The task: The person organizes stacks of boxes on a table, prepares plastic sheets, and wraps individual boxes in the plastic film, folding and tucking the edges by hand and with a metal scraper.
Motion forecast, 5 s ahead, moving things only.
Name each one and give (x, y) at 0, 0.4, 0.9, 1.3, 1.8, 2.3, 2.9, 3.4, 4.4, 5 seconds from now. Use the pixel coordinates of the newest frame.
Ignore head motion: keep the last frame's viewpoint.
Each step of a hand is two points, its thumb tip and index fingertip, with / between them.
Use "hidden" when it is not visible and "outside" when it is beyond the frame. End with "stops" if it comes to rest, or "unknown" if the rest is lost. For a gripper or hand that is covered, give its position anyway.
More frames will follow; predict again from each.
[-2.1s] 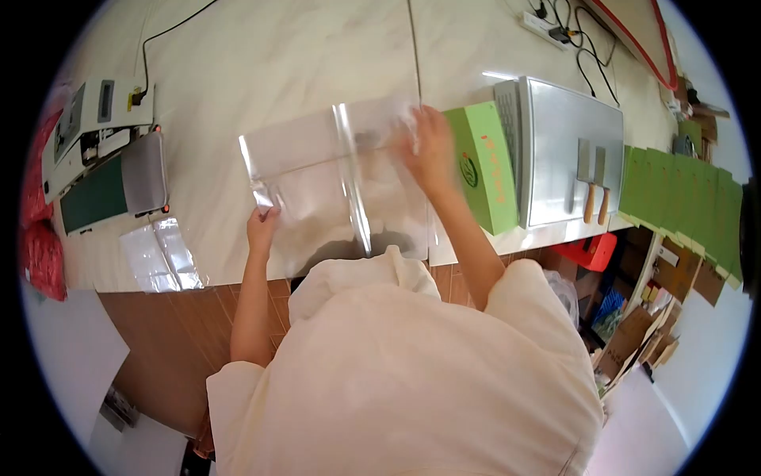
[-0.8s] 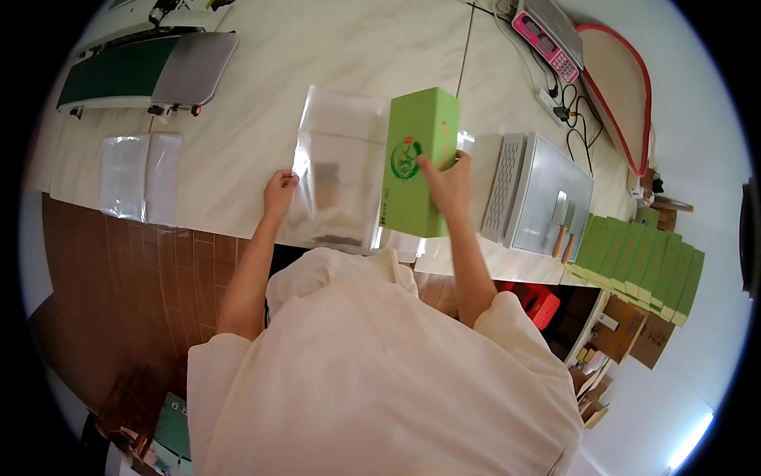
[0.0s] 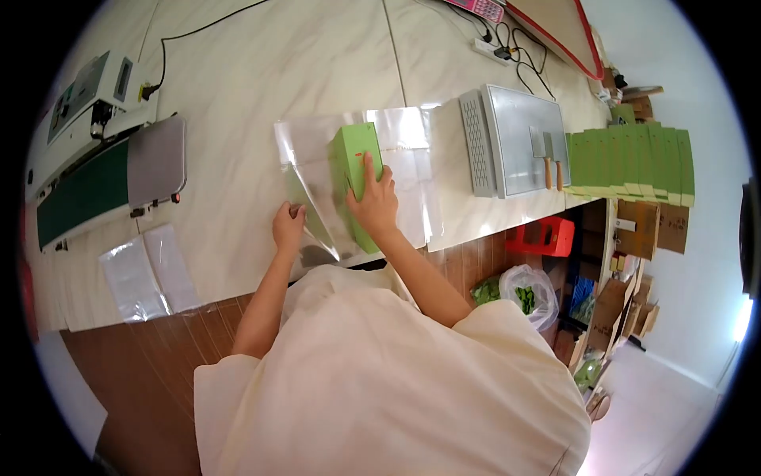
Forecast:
green printed carton box: (361, 182) (370, 190) (426, 200) (459, 191) (460, 204) (449, 218) (403, 180) (402, 175) (396, 179) (396, 179)
clear plastic wrapping sheet: (354, 188) (358, 187) (362, 185) (376, 185) (370, 183) (370, 184) (378, 186) (371, 185) (380, 187) (385, 191)
left hand: (303, 206)/(295, 212) (304, 203)/(297, 202) (314, 206)/(291, 197) (318, 208)/(304, 210) (325, 212)/(302, 208) (320, 215)/(307, 210) (333, 215)/(326, 209) (320, 219)/(319, 222) (334, 212)/(321, 206) (356, 218)/(346, 231)
right hand: (351, 195)/(371, 153) (363, 200)/(388, 161) (429, 212)/(448, 173) (463, 205)/(479, 168) (463, 215)/(483, 180) (452, 228)/(476, 196) (399, 188)/(422, 150) (382, 191)/(398, 159) (360, 224)/(366, 224) (368, 258)/(372, 226)

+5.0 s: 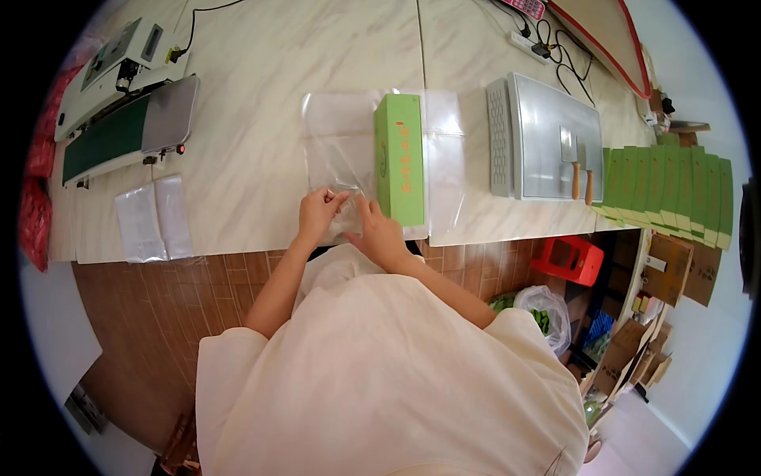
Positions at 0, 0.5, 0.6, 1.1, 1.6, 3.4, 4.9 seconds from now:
green printed carton box: (400, 161) (400, 161) (400, 161) (400, 161) (400, 159) (402, 143) (396, 135)
clear plastic wrapping sheet: (380, 168) (383, 167) (383, 167) (389, 165) (399, 162) (403, 159) (402, 152)
left hand: (348, 193)/(336, 205) (351, 192)/(337, 208) (347, 190)/(337, 206) (322, 188)/(305, 176) (399, 163)/(378, 143) unknown
right hand: (350, 235)/(359, 201) (362, 224)/(364, 203) (363, 224)/(366, 215) (408, 233)/(414, 243) (423, 226)/(428, 223) (387, 193)/(405, 154) (432, 173)/(413, 136)

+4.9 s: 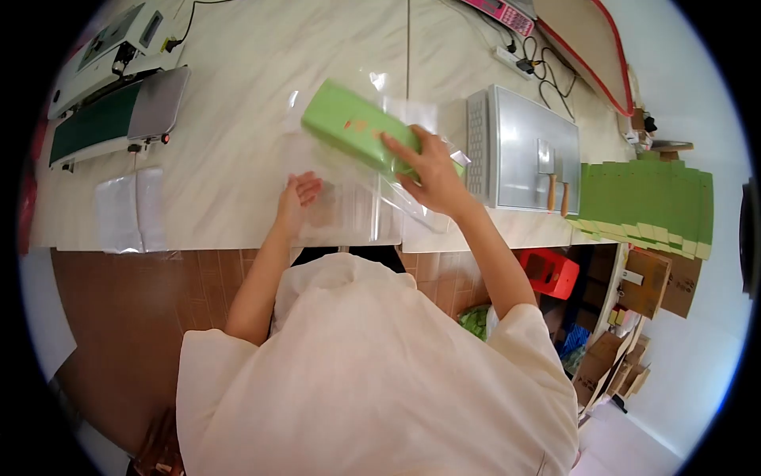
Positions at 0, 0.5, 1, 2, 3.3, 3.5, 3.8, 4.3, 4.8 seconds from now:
green printed carton box: (375, 137) (365, 215) (373, 209) (375, 200) (360, 182) stops
clear plastic wrapping sheet: (378, 152) (361, 218) (367, 209) (373, 191) (359, 185) stops
left hand: (295, 174)/(315, 177) (300, 182)/(298, 184) (296, 159)/(294, 163) (353, 164)/(360, 157) (342, 201)/(349, 172) stops
right hand: (407, 175)/(391, 136) (389, 233)/(359, 218) (394, 228)/(368, 211) (388, 219)/(365, 200) (392, 171)/(380, 146) (407, 163)/(401, 159) (441, 185)/(442, 185) (443, 186)/(437, 185) (425, 188)/(420, 190)

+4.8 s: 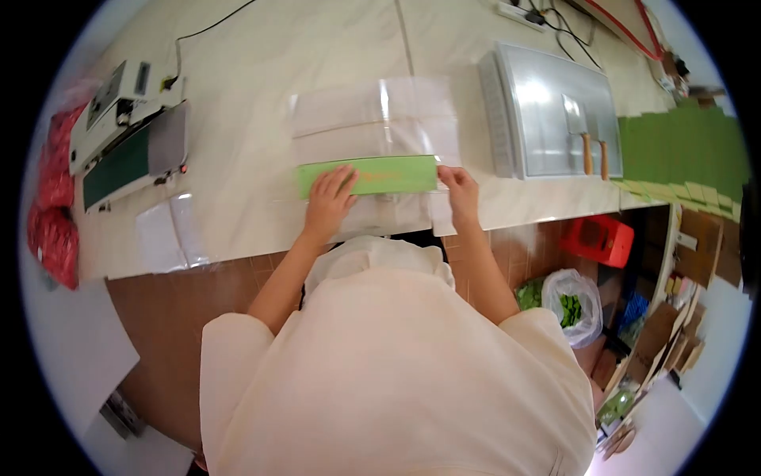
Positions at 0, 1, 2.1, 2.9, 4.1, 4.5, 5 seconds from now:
left hand: (353, 197)/(357, 172) (354, 199)/(358, 173) (347, 187)/(342, 183) (309, 193)/(303, 191) (307, 191)/(301, 188) (305, 186)/(299, 184) (303, 182)/(299, 181)
right hand: (441, 168)/(438, 171) (444, 199)/(447, 193) (390, 184)/(388, 169) (384, 179)/(385, 174) (426, 176)/(426, 172) stops

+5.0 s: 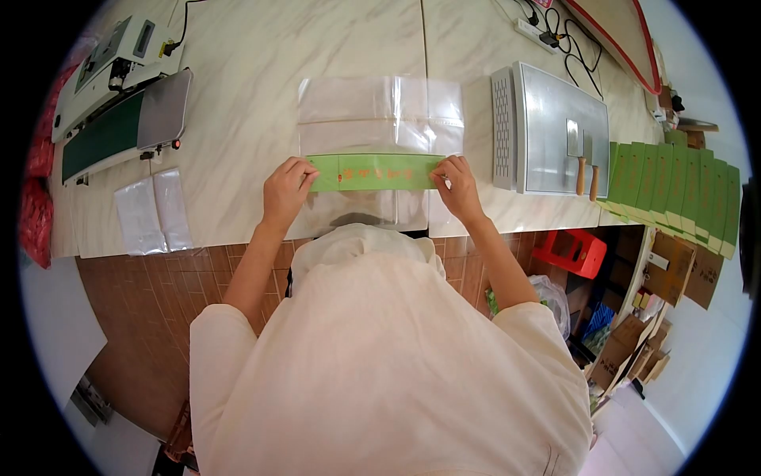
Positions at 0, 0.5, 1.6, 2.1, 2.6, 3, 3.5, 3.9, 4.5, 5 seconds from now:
metal scraper with wooden handle: (577, 154) (577, 154) (577, 154) (577, 154) (577, 154) (574, 147) (398, 193) (403, 170) (422, 138) (407, 200)
left hand: (315, 173)/(310, 171) (315, 174)/(310, 172) (258, 168)/(254, 166) (333, 174)/(334, 154) stops
right hand: (436, 176)/(438, 174) (445, 167)/(445, 160) (359, 190)/(340, 165) (358, 187)/(347, 165) (567, 156)/(575, 149) (570, 157)/(573, 162) (422, 197)/(416, 190) (425, 174)/(423, 166) (438, 155)/(440, 148) (406, 221)/(415, 219)

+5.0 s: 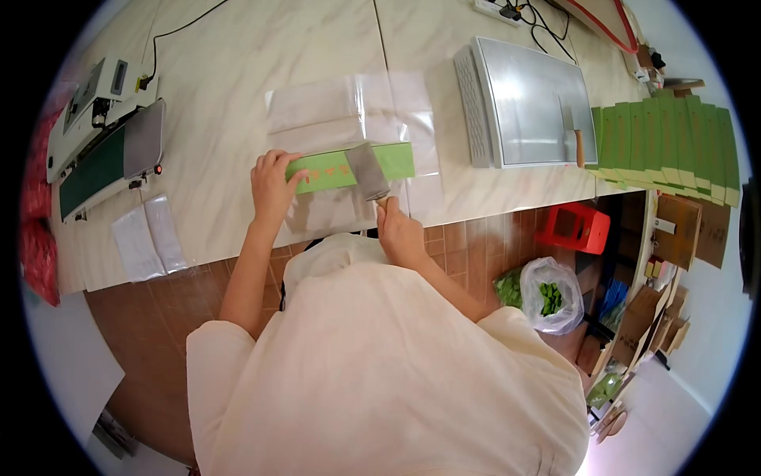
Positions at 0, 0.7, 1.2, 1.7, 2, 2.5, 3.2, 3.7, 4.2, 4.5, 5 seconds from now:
clear plastic wrapping sheet: (352, 168) (345, 169) (342, 170) (336, 170) (337, 169) (341, 173) stops
metal scraper with wooden handle: (375, 190) (415, 183) (447, 182) (332, 189) (316, 191) (307, 157) (342, 192) (286, 190) (316, 173) (387, 182) (510, 137)
left hand: (303, 172)/(297, 157) (302, 173)/(295, 156) (273, 175)/(251, 159) (260, 182)/(268, 184) (260, 181)/(267, 186) (261, 180)/(267, 187) (259, 179)/(267, 188) stops
right hand: (376, 212)/(386, 208) (413, 201)/(424, 206) (441, 198)/(451, 202) (351, 193)/(353, 188) (331, 190)/(330, 185) (323, 158)/(326, 158) (352, 206)/(359, 199) (289, 210)/(302, 206) (321, 196)/(330, 192) (387, 203)/(398, 204) (507, 151)/(511, 156)

